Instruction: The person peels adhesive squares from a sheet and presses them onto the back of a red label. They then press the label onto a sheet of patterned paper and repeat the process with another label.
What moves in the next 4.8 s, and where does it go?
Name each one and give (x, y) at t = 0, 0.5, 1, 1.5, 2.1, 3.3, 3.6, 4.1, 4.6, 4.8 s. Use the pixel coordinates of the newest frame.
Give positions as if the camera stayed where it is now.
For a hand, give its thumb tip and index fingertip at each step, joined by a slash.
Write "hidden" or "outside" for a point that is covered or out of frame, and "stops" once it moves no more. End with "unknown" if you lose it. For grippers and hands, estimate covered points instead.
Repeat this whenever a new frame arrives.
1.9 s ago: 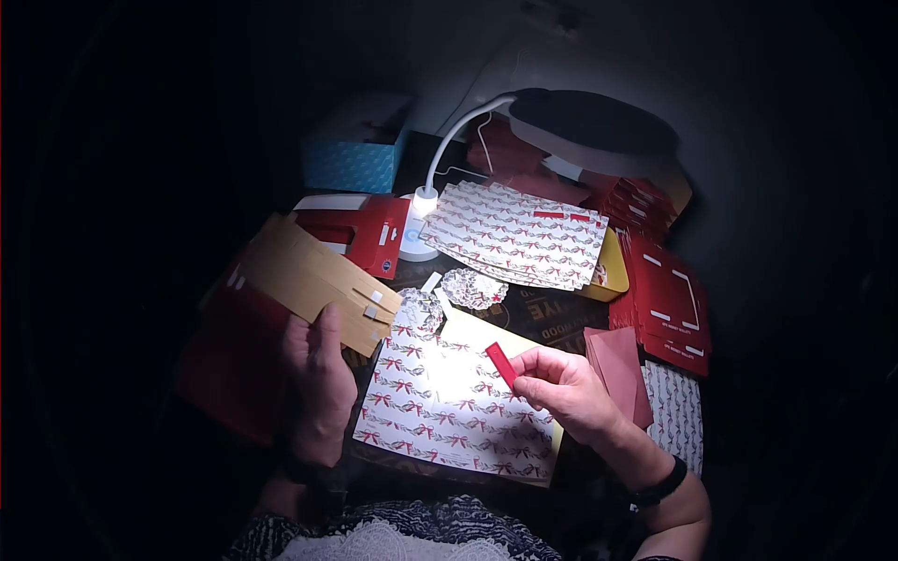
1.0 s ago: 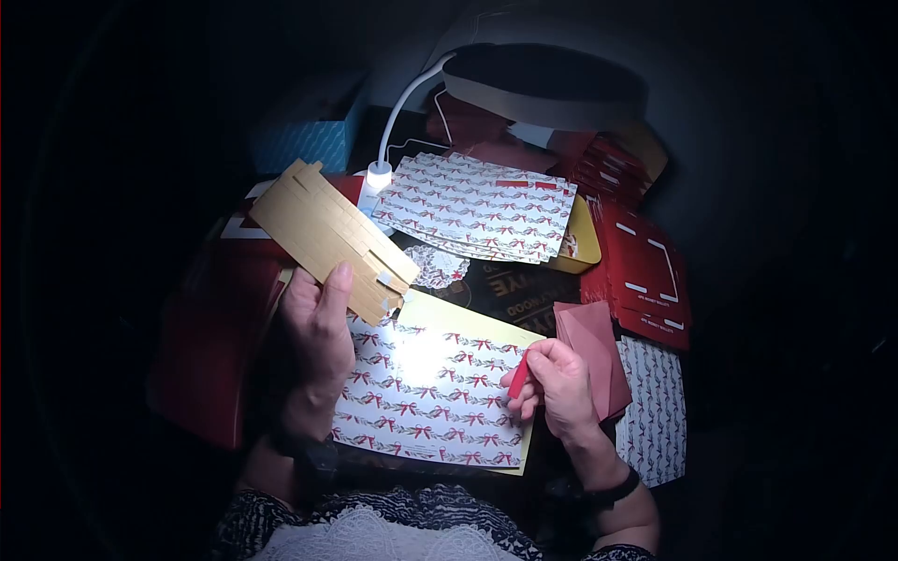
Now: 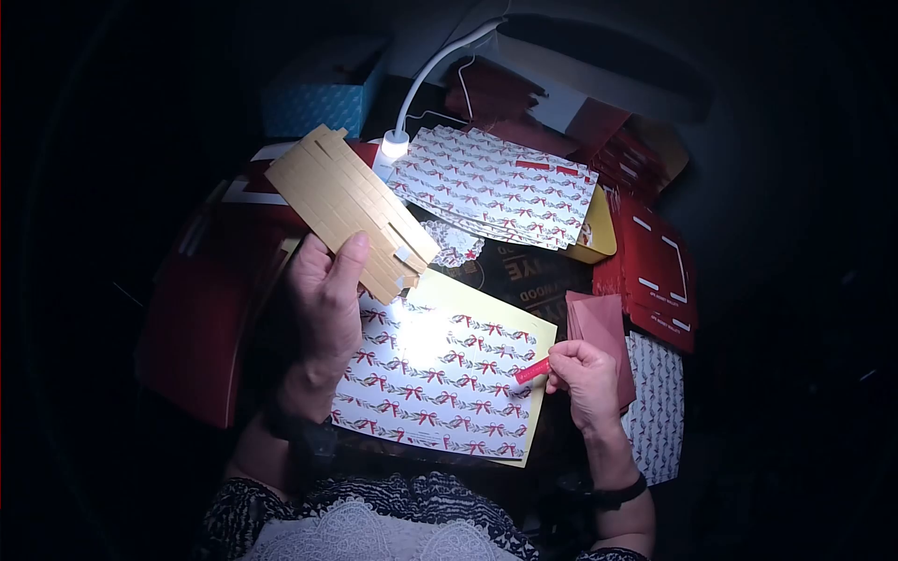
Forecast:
tan sheet of adhesive squares: (351, 212) (357, 215) (364, 217) (363, 220) (368, 218) (367, 217) (366, 217) (367, 218) (356, 214) (348, 210)
red label: (533, 372) (527, 368) (516, 355) (507, 349) (505, 350) (506, 348) (502, 346) (500, 345) (508, 348) (508, 348)
right hand: (553, 355)/(550, 351) (552, 362)/(550, 363) (545, 351)/(547, 340) (534, 343)/(536, 331) (531, 341)/(534, 332) (534, 343)/(538, 337) (520, 353)/(517, 346) (519, 358)/(515, 348) (536, 352)/(519, 339) (554, 337)/(543, 325)

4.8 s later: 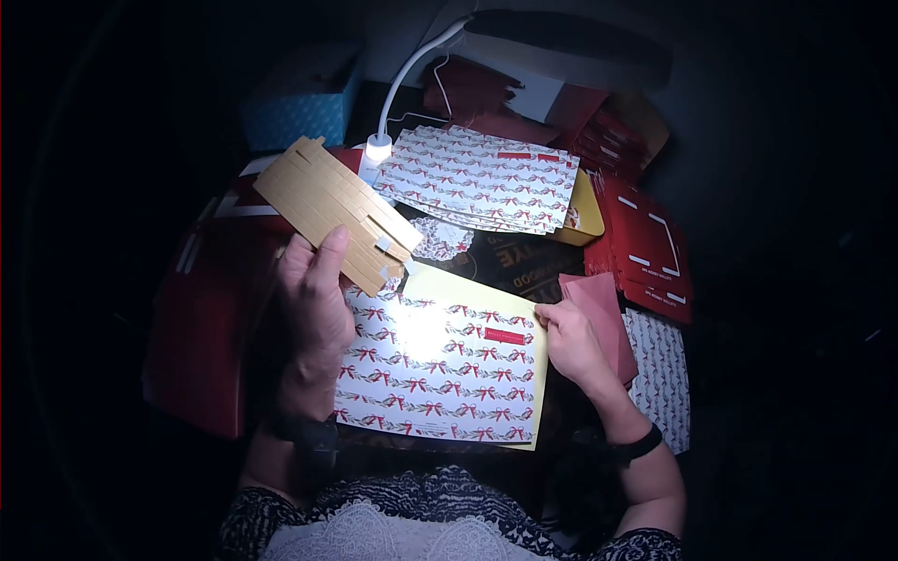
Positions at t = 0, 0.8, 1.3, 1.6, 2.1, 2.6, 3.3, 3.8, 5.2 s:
tan sheet of adhesive squares: (337, 213) (336, 216) (339, 215) (341, 211) (343, 209) (347, 209) (347, 209) (348, 209) (322, 197)
red label: (505, 337) (513, 331) (521, 345) (523, 353) (511, 372) (504, 365) hidden hidden (551, 307)
sheet of bow-patterned paper: (436, 367) (444, 368) (450, 372) (450, 372) (443, 383) (435, 383) (431, 385) (430, 385) (481, 352)
left hand: (335, 227)/(350, 212) (336, 227)/(349, 215) (339, 224)/(351, 211) (341, 224)/(353, 209) (343, 220)/(355, 207) (345, 224)/(359, 213) (347, 224)/(358, 211) (348, 223)/(359, 211) (319, 213)/(331, 196)
right hand: (549, 321)/(537, 311) (545, 310)/(538, 312) (555, 343)/(561, 353) (550, 377)/(555, 363) (530, 395)/(537, 370) (512, 379)/(526, 362) (502, 372)/(507, 321) (500, 373)/(513, 327) (590, 287)/(590, 288)

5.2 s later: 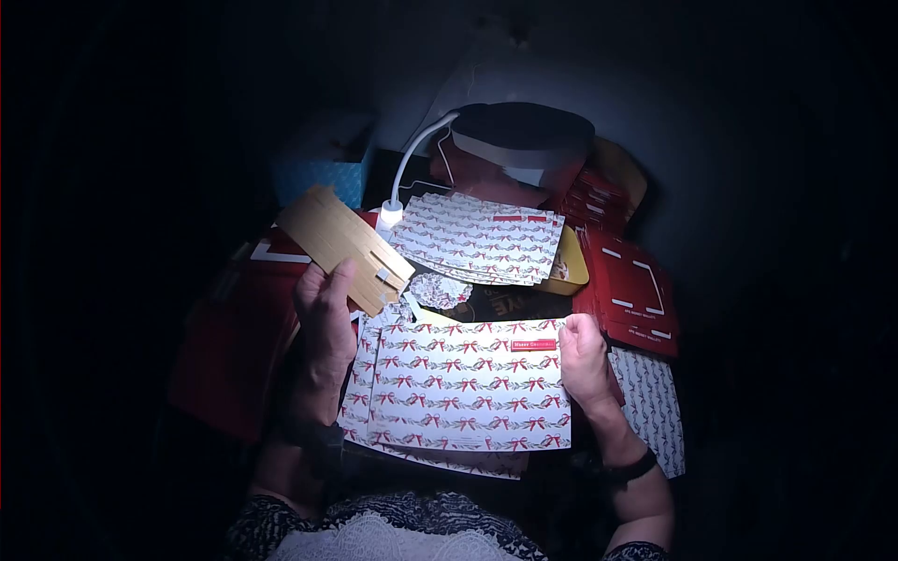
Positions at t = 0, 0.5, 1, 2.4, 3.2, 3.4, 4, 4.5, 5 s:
tan sheet of adhesive squares: (345, 248) (334, 251) (344, 251) (408, 274) (430, 283) (426, 288) (426, 283) (425, 285) (408, 287)
red label: (533, 345) (589, 238) (538, 206) (513, 221) stops
sheet of bow-patterned paper: (473, 384) (517, 258) (486, 229) (474, 234) stops
small adhesive square: hidden hidden hidden hidden hidden hidden (437, 341) (455, 324) (511, 361)
left hand: (343, 261)/(352, 248) (333, 259)/(345, 251) (348, 263)/(356, 253) (414, 304)/(424, 290) (421, 314)/(429, 308) (422, 311)/(433, 303) (433, 339)/(442, 309) (425, 332)/(435, 303) (398, 302)/(417, 287)
right hand: (567, 327)/(568, 328) (605, 244)/(599, 240) (560, 206)/(549, 195) (455, 328)/(453, 318) (447, 340)/(441, 336) (447, 339)/(444, 337) (447, 340)/(450, 340) (457, 329)/(464, 330) (514, 363)/(512, 361)

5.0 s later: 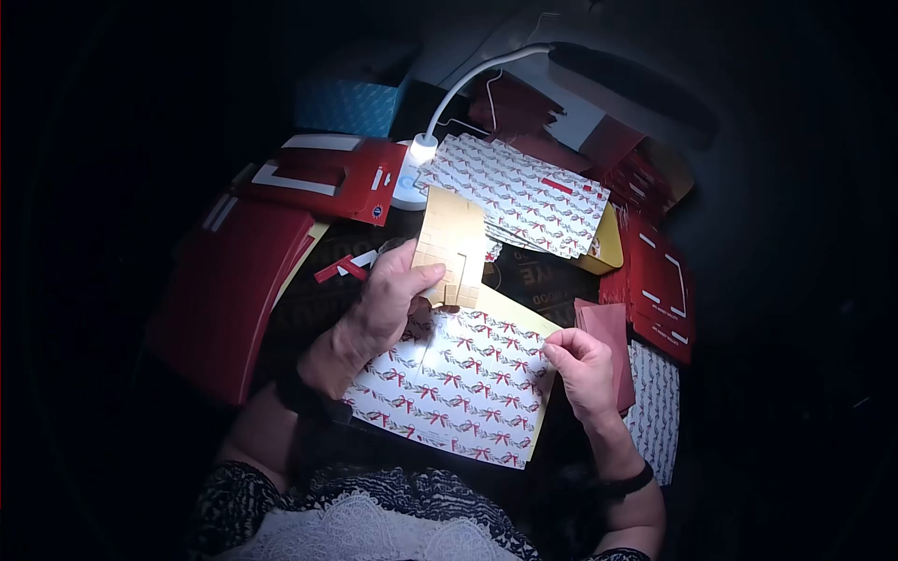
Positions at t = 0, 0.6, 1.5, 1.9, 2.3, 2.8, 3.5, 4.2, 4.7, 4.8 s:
tan sheet of adhesive squares: (450, 248) (445, 242) (417, 225) stops
small adhesive square: (543, 344) (557, 359) (553, 329) (548, 338) hidden hidden hidden hidden hidden hidden
left hand: (438, 266)/(460, 248) (434, 257)/(456, 241) (405, 233)/(427, 220) (404, 231)/(423, 217) (404, 231)/(420, 216) (405, 230)/(424, 216) (402, 230)/(423, 215) (398, 228)/(417, 209) unknown
right hand: (546, 346)/(544, 344) (561, 358)/(552, 362) (556, 333)/(555, 332) (552, 354)/(552, 350) (539, 338)/(540, 338) (533, 359)/(535, 360) (530, 358)/(536, 352) (534, 361)/(529, 356) (539, 354)/(538, 354) (541, 354)/(543, 350)

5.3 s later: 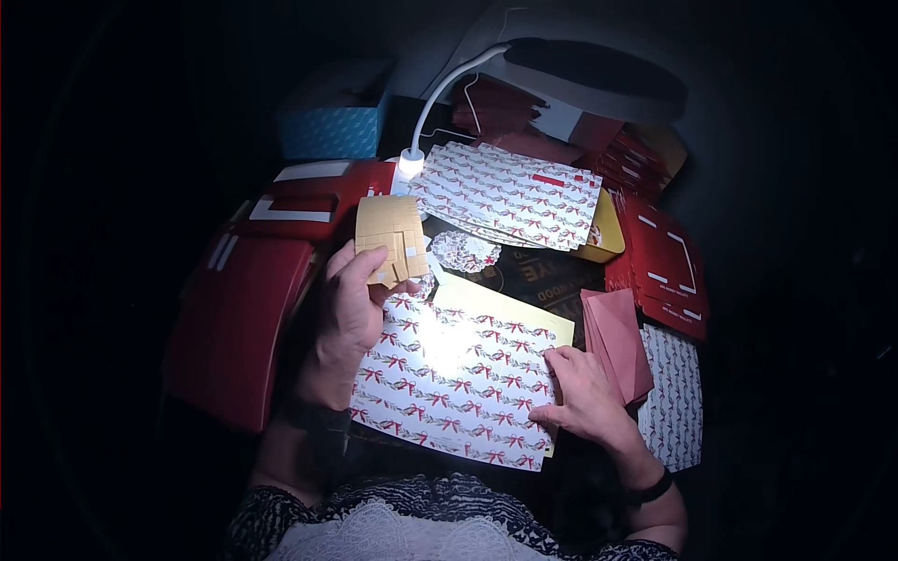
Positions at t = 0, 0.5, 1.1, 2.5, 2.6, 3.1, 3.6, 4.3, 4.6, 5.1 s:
tan sheet of adhesive squares: (390, 240) (368, 229) (335, 235) (374, 244) (391, 245) (425, 242) (419, 247) stops
red label: hidden hidden hidden (539, 347) (541, 361) (550, 374) (560, 358) (540, 387) (534, 395) (548, 405)
left hand: (379, 248)/(396, 230) (357, 240)/(370, 221) (333, 261)/(346, 242) (367, 267)/(384, 251) (385, 268)/(403, 249) (420, 261)/(434, 241) (414, 263)/(426, 245) stops
right hand: (535, 413)/(550, 355) (551, 390)/(559, 347) (474, 290)/(469, 290) (564, 359)/(562, 352) (564, 375)/(567, 365) (566, 388)/(572, 378) (574, 371)/(574, 365) (559, 379)/(557, 380) (543, 384)/(539, 371) (552, 383)/(549, 375)

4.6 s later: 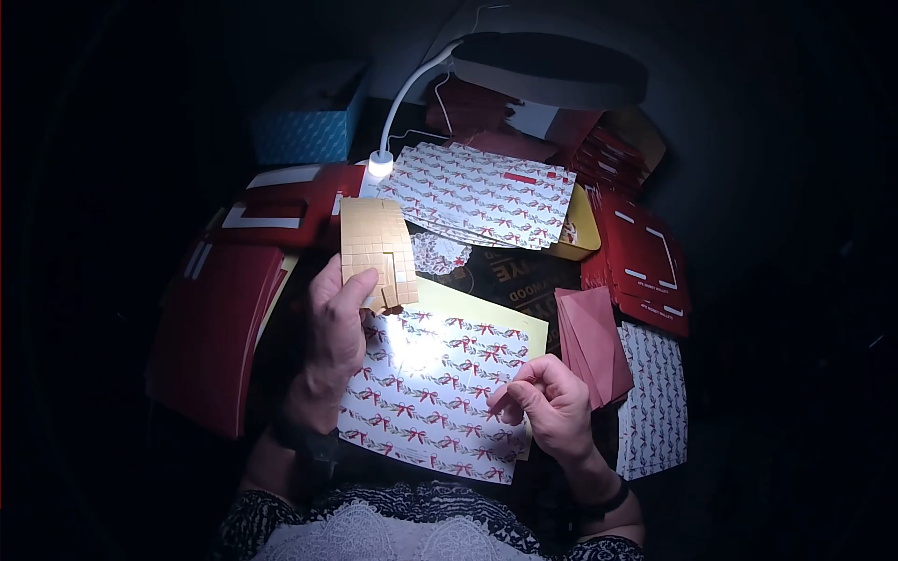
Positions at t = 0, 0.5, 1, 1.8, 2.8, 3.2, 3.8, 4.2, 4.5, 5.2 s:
red label: (501, 403) (519, 413) (540, 380) (531, 370) (506, 372) stops
right hand: (510, 392)/(506, 377) (522, 390)/(519, 382) (544, 393)/(534, 379) (549, 373)/(546, 377) (529, 366)/(524, 367) stops

